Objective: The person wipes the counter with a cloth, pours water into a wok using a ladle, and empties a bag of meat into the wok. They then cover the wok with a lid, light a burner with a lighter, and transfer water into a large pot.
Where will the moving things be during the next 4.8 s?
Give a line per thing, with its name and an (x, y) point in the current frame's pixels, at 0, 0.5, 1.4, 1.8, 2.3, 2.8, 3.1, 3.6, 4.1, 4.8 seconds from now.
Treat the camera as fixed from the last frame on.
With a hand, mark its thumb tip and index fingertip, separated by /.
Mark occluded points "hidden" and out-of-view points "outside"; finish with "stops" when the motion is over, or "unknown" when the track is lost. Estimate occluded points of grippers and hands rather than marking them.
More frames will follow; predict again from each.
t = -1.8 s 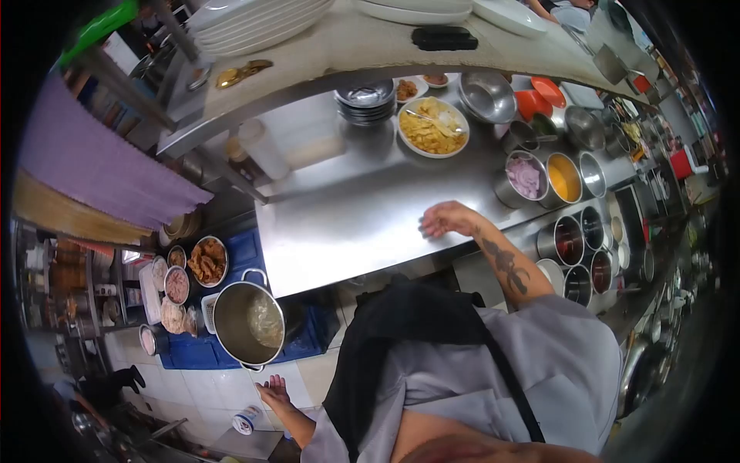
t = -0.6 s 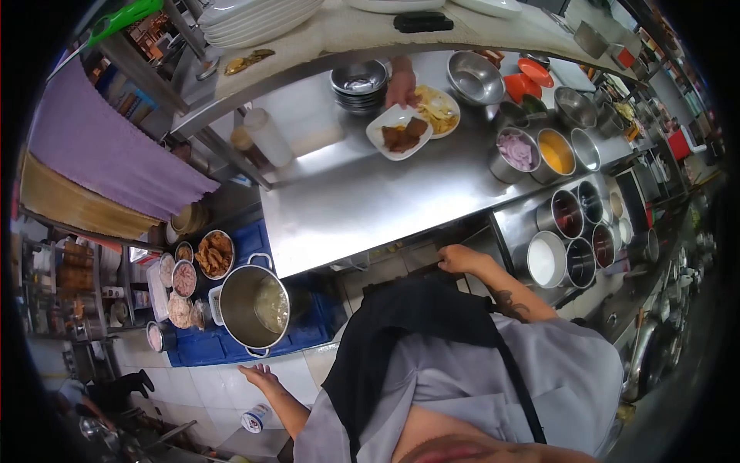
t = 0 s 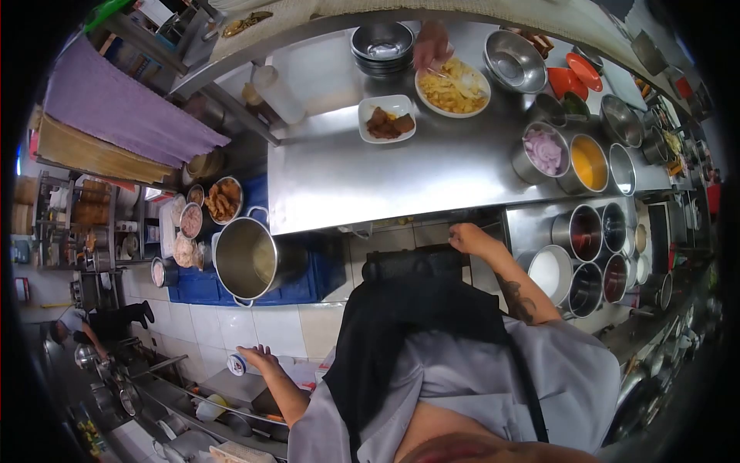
left hand: (236, 347)/(248, 350) (234, 324)/(247, 327) (221, 299)/(212, 299) (243, 293)/(246, 291) (240, 296)/(253, 299) (236, 291)/(250, 298) (236, 276)/(250, 283) (293, 285)/(298, 287) (356, 263)/(360, 268) (461, 234)/(463, 213)
right hand: (451, 243)/(453, 235) (442, 248)/(447, 241) (402, 247)/(406, 237) (394, 239)/(397, 229) (377, 206)/(380, 200) (382, 177)/(385, 178) (385, 175)/(387, 178) (429, 263)/(429, 273) (461, 357)/(465, 353) (411, 366)/(414, 364)

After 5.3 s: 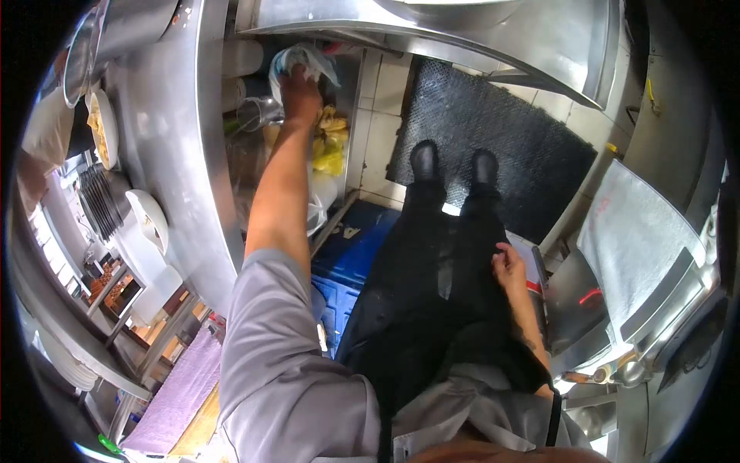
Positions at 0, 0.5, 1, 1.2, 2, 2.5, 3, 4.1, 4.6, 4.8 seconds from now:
blue-striped white cloth: (303, 65) (308, 56) (283, 45) (291, 56) (294, 59) (294, 59) (294, 59) hidden hidden hidden
clear plastic cup with spoon: (261, 112) (261, 112) (261, 112) (261, 112) (261, 112) (261, 112) (263, 112) (314, 129) (359, 208) (361, 228)
left hand: (309, 81)/(304, 67) (306, 63)/(295, 47) (299, 63)/(289, 52) (317, 62)/(304, 62) (300, 135)/(294, 132) (237, 97)/(240, 94) (281, 118)/(275, 119) (307, 161)/(312, 156) (341, 242)/(341, 232) (341, 259)/(340, 250)
right hand: (495, 256)/(498, 246) (489, 261)/(492, 252) (486, 263)/(490, 254) (488, 263)/(492, 254) (482, 255)/(485, 245) (479, 258)/(482, 249) (480, 247)/(483, 237) (235, 93)/(222, 85) (243, 86)/(233, 80) (241, 87)/(231, 81)

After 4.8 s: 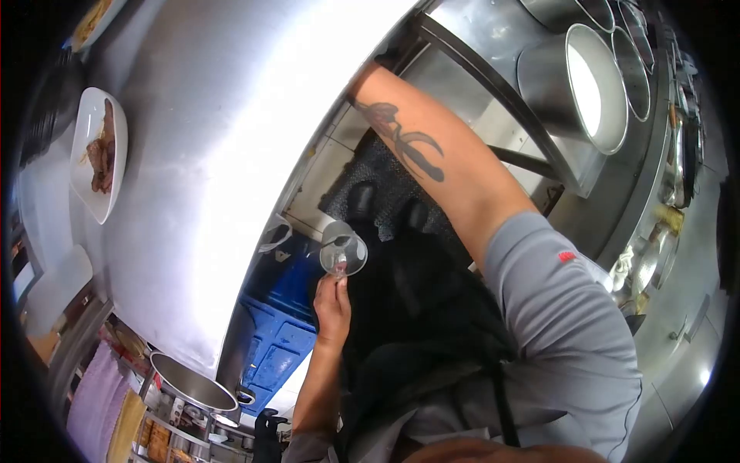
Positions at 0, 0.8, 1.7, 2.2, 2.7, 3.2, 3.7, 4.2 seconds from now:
clear plastic cup with spoon: (342, 251) (356, 253) (342, 264) (329, 275) (322, 274) (327, 273) (328, 259) (305, 186)
plastic jug of dark sauce: hidden (592, 125) outside stops
left hand: (342, 279)/(342, 269) (360, 298)/(361, 288) (343, 301)/(343, 289) (325, 303)/(326, 292) (320, 302)/(321, 292) (320, 307)/(319, 301) (341, 296)/(343, 287) (345, 219)/(347, 214)
right hand: (293, 49)/(288, 35) (672, 120)/(650, 111) (370, 101)/(365, 88) (327, 60)/(323, 51) (327, 64)/(323, 55) (338, 70)/(334, 59) (465, 139)/(460, 134) (654, 52)/(637, 57)

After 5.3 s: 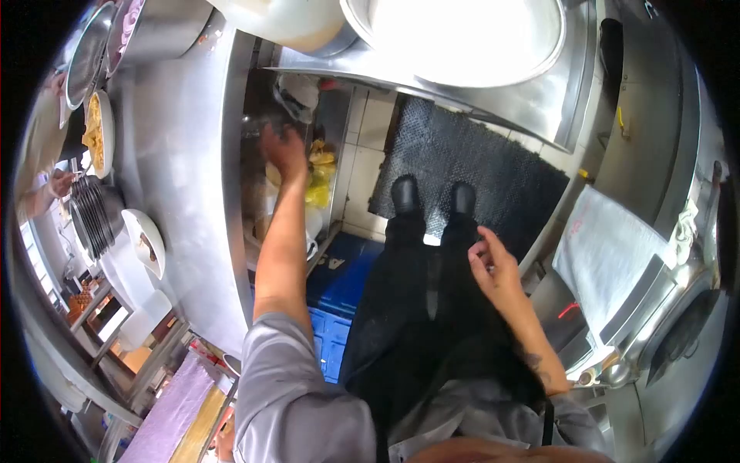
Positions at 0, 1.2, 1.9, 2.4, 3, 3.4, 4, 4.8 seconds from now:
blue-striped white cloth: (298, 95) (323, 211) (172, 271) (155, 240) (158, 192) (130, 145) (170, 68) (136, 203)
left hand: (288, 123)/(268, 123) (325, 227)/(312, 208) (185, 270)/(161, 266) (166, 236)/(139, 228) (169, 186)/(147, 169) (157, 139)/(128, 118) (202, 66)/(189, 33) (135, 179)/(116, 162)
right hand: (473, 259)/(481, 231) (445, 286)/(448, 264) (446, 306)/(448, 273) (437, 326)/(441, 295) (439, 322)/(446, 292) (432, 326)/(443, 296) (430, 327)/(440, 299) (426, 322)/(435, 291)

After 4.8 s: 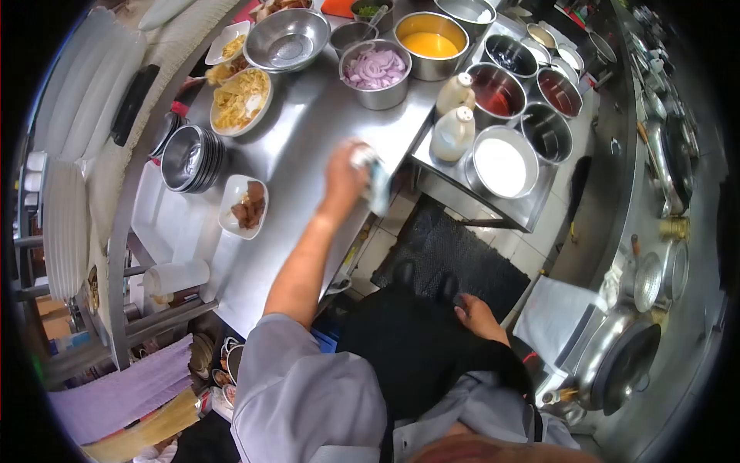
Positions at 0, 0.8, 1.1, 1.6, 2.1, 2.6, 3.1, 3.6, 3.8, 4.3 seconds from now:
blue-striped white cloth: (371, 176) (383, 194) (426, 199) (501, 263) (464, 283) (478, 300) (496, 291) (433, 248) (386, 183) hidden
left hand: (361, 164)/(363, 147) (381, 209)/(390, 188) (420, 205)/(417, 189) (500, 255)/(499, 241) (469, 273)/(467, 273) (503, 323)/(510, 316) (481, 305)/(477, 266) (431, 246)/(426, 232) (397, 199)/(386, 182) (394, 293)/(384, 288)
right hand: (458, 310)/(462, 296) (475, 325)/(478, 311) (488, 334)/(491, 322) (487, 344)/(490, 331) (487, 313)/(497, 291) (483, 305)/(488, 285) (486, 304)/(486, 281) (515, 303)/(523, 286) (498, 311)/(504, 295) (484, 357)/(489, 348)

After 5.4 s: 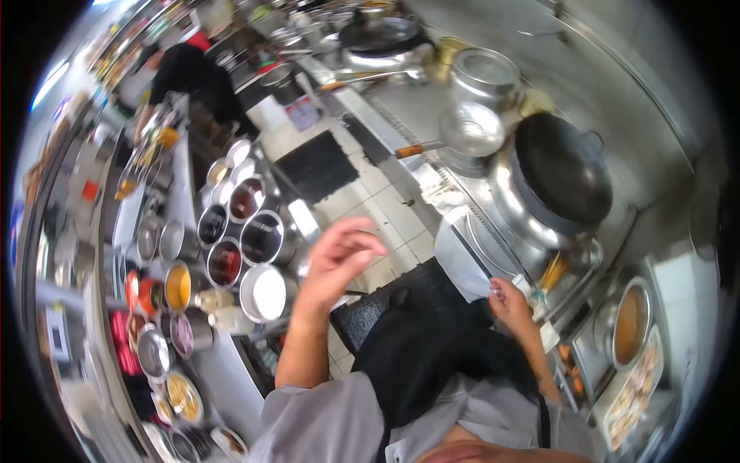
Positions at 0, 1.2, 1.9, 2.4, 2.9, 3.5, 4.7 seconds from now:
black wok: (561, 171) (561, 171) (564, 176) (564, 171) (562, 166) (555, 153) (564, 158)
long steel ladle: (586, 253) (586, 253) (589, 256) (632, 232) (613, 124) (509, 60) (571, 140)
left hand: (370, 253)/(370, 224) (446, 67)/(548, 11) (555, 210)/(549, 210) (553, 213)/(546, 212) (543, 206)/(547, 191) (377, 187)/(373, 173) (545, 206)/(548, 199)
right hand: (493, 296)/(494, 281) (534, 314)/(542, 302) (523, 331)/(538, 329) (552, 319)/(555, 319) (591, 231)/(593, 228) (513, 86)/(518, 93) (595, 174)/(589, 174)

